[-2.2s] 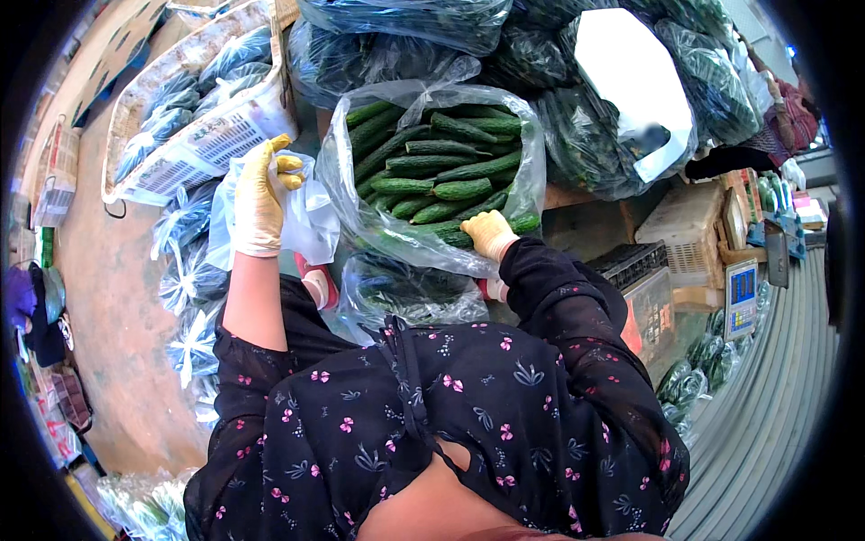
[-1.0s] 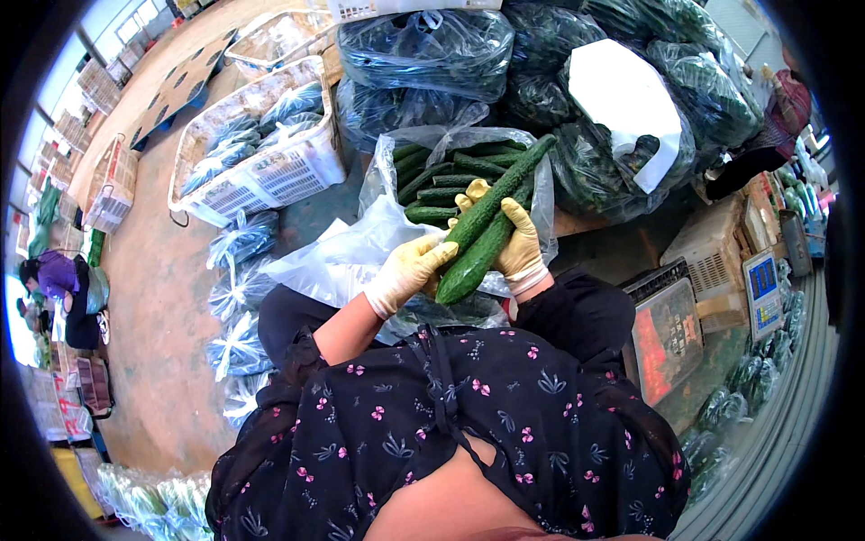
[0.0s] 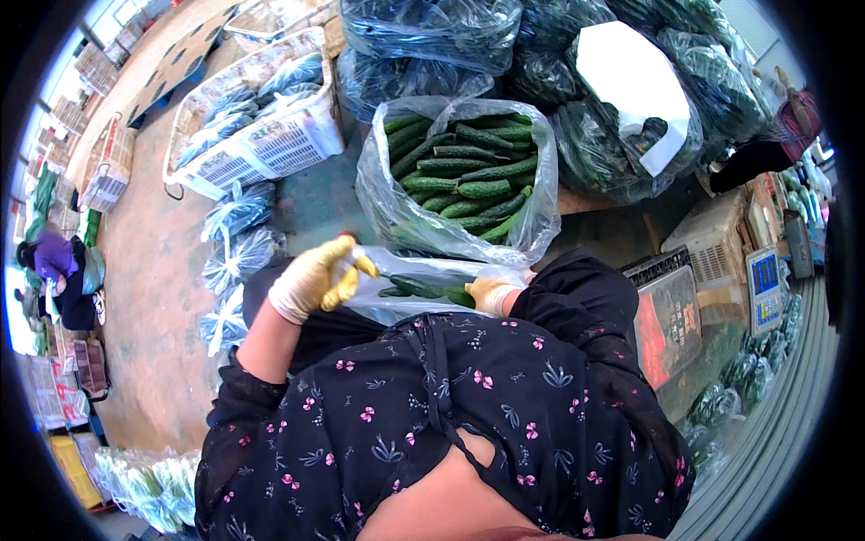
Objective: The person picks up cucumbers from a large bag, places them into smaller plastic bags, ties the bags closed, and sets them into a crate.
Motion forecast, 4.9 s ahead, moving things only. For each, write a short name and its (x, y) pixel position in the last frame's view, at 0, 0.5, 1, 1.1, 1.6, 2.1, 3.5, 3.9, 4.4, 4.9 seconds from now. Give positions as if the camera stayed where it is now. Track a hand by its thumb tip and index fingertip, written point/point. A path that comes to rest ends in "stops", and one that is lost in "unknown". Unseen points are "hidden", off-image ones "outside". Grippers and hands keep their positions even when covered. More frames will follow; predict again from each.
small translucent plastic bag: (419, 287) (442, 282) (449, 271) (449, 271) (442, 274) (452, 273) (447, 286) (451, 272) (453, 274) (440, 284)
thin green cucumber: hidden hidden (445, 229) (445, 234) (475, 212) (491, 198) (445, 289) hidden hidden hidden
curved green cucumber: hidden hidden hidden hidden hidden hidden hidden (486, 236) (526, 181) (450, 270)
left hand: (347, 232)/(373, 272) (413, 257)/(432, 279) (419, 244)/(443, 269) (418, 241)/(443, 267) (422, 242)/(445, 271) (414, 238)/(441, 265) (404, 238)/(432, 258) (417, 232)/(441, 254) (402, 223)/(434, 244) (388, 221)/(421, 232)
right hand: (468, 315)/(464, 293) (438, 247)/(427, 238) (468, 233)/(470, 222) (472, 241)/(472, 228) (481, 248)/(492, 237) (491, 233)/(496, 234) (464, 275)/(460, 276) (506, 247)/(505, 245) (570, 168)/(560, 159) (461, 284)/(448, 266)

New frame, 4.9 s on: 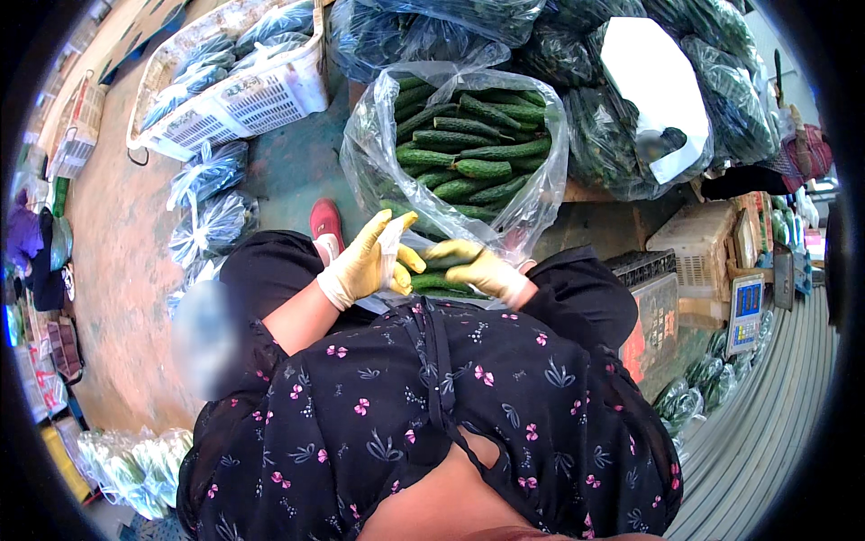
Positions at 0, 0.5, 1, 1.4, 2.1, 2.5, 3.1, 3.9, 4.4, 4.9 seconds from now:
small translucent plastic bag: (435, 281) (431, 273) (434, 267) (431, 267) (440, 275) (426, 272) (441, 265) (441, 273) (411, 269) (400, 251)
green cucumber: (470, 212) (470, 212) (451, 201) (442, 200) (483, 154) (420, 272) hidden hidden hidden hidden
green cucumber: hidden hidden hidden hidden (457, 207) (457, 207) (454, 206) (504, 164) (434, 210) outside
left hand: (380, 209)/(415, 218) (410, 232)/(432, 238) (414, 228)/(436, 235) (413, 229)/(434, 238) (395, 217)/(426, 229) (375, 213)/(413, 224) (403, 224)/(433, 241) (405, 226)/(431, 239) (421, 230)/(442, 243) (421, 225)/(442, 237)
right hand: (455, 279)/(441, 256) (436, 242)/(431, 234) (452, 232)/(455, 229) (449, 230)/(450, 213) (516, 203)/(495, 231) (428, 284)/(426, 281) (476, 218)/(478, 211) (540, 205)/(552, 190) (498, 224)/(491, 216) outside

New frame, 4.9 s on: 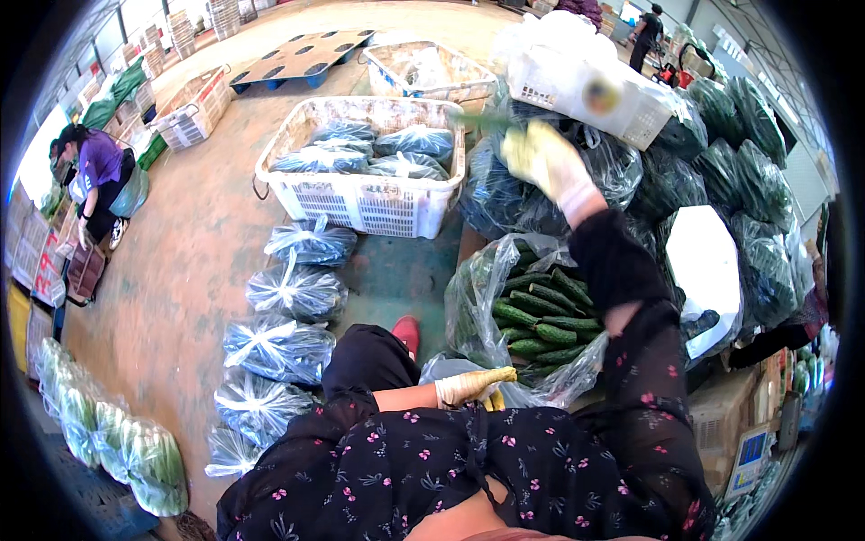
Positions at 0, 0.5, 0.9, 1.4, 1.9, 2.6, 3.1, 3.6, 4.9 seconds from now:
small translucent plastic bag: (484, 383) (504, 399) (510, 399) (511, 401) (509, 407) (514, 399) stops
green cucumber: hidden hidden (518, 373) (544, 349) (565, 327) (495, 411) hidden hidden hidden
long-stemmed green cucumber: hidden hidden hidden hidden hidden (552, 342) (539, 344) (582, 367) hidden
left hand: (511, 367)/(518, 381) (502, 376)/(513, 387) (503, 374)/(511, 387) (505, 369)/(511, 382) (490, 352)/(502, 373) (487, 352)/(502, 369) (499, 360)/(509, 373) (496, 349)/(508, 366) (496, 351)/(508, 367)
right hand: (538, 131)/(523, 137) (527, 340)/(527, 345) (515, 382)/(521, 377) (572, 366)/(580, 358) (567, 371)/(540, 365) (519, 414)/(519, 419) (528, 338)/(520, 345) (533, 390)/(533, 359) (591, 361)/(599, 354)

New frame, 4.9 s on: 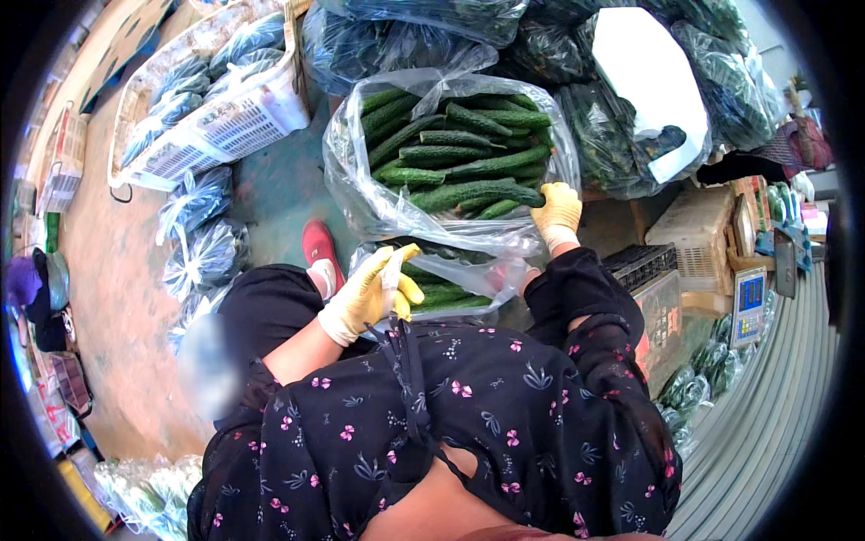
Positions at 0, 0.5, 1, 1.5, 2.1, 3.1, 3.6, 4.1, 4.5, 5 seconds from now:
long green cucumber: (480, 193) (480, 122) (435, 299) hidden hidden hidden hidden hidden hidden hidden
pair of green cucumbers: hidden hidden (497, 201) (497, 201) (497, 201) (505, 195) (434, 303) hidden hidden hidden
green cucumber: hidden hidden hidden hidden hidden hidden (448, 192) (445, 191) (458, 223) (428, 287)
left hand: (384, 245)/(419, 251) (377, 243)/(413, 249) (370, 244)/(409, 250) (387, 251)/(420, 256) (391, 252)/(422, 258) (374, 240)/(412, 246) (361, 239)/(399, 244) (385, 244)/(418, 250) (383, 243)/(416, 247) (355, 235)/(398, 240)
right hand: (534, 204)/(542, 193) (486, 214)/(454, 186) (470, 300)/(456, 289) (477, 215)/(476, 218) (486, 216)/(489, 216) (486, 252)/(461, 194) (454, 315)/(447, 284) (428, 187)/(425, 191) (452, 256)/(434, 232) (451, 292)/(443, 275)

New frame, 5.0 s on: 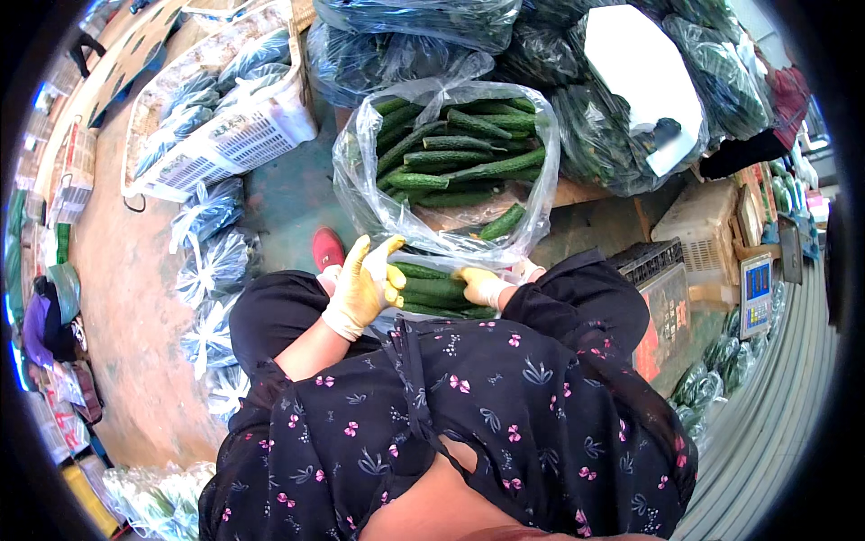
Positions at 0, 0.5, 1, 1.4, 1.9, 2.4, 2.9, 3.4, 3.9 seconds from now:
small translucent plastic bag: (435, 289) (436, 283) (442, 281) (444, 280) (435, 293) (407, 295) (439, 307) (601, 362) (759, 364)
pair of green cucumbers: hidden hidden (488, 186) (494, 194) (481, 189) (418, 274) (466, 242) (690, 242) (743, 435)
left hand: (362, 237)/(405, 241) (384, 244)/(416, 247) (391, 250)/(420, 252) (390, 247)/(420, 249) (376, 241)/(408, 243) (350, 245)/(384, 251) (379, 252)/(430, 271) (752, 134)/(694, 217) unknown
right hand: (458, 293)/(450, 277) (437, 191)/(436, 177) (486, 175)/(474, 185) (471, 205)/(473, 185) (463, 251)/(435, 209) (446, 307)/(424, 290) (479, 280)/(467, 260) (646, 289)/(645, 217) (728, 441)/(755, 394)

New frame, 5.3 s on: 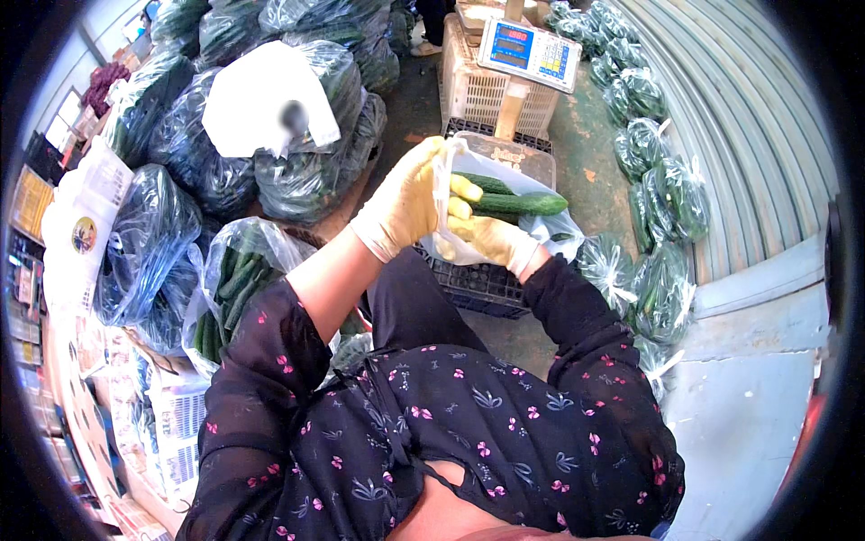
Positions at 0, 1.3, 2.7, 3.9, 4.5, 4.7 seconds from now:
small translucent plastic bag: (507, 210) (495, 203) (484, 189) (479, 196) (465, 201) (465, 201)
pair of green cucumbers: (503, 199) (487, 223) hidden hidden hidden hidden
long bumpy green cucumber: hidden (503, 181) (494, 172) (519, 183) (361, 264) (299, 306)
left hand: (420, 135)/(465, 149) (434, 166)/(446, 159) (416, 158)/(422, 153) (417, 169)/(406, 158) (322, 286)/(326, 275) (303, 326)/(311, 320)
right hand: (466, 222)/(456, 226) (499, 222)/(498, 195) (494, 205)/(495, 184) (577, 209)/(574, 184) (419, 297)/(404, 263) (352, 317)/(335, 290)

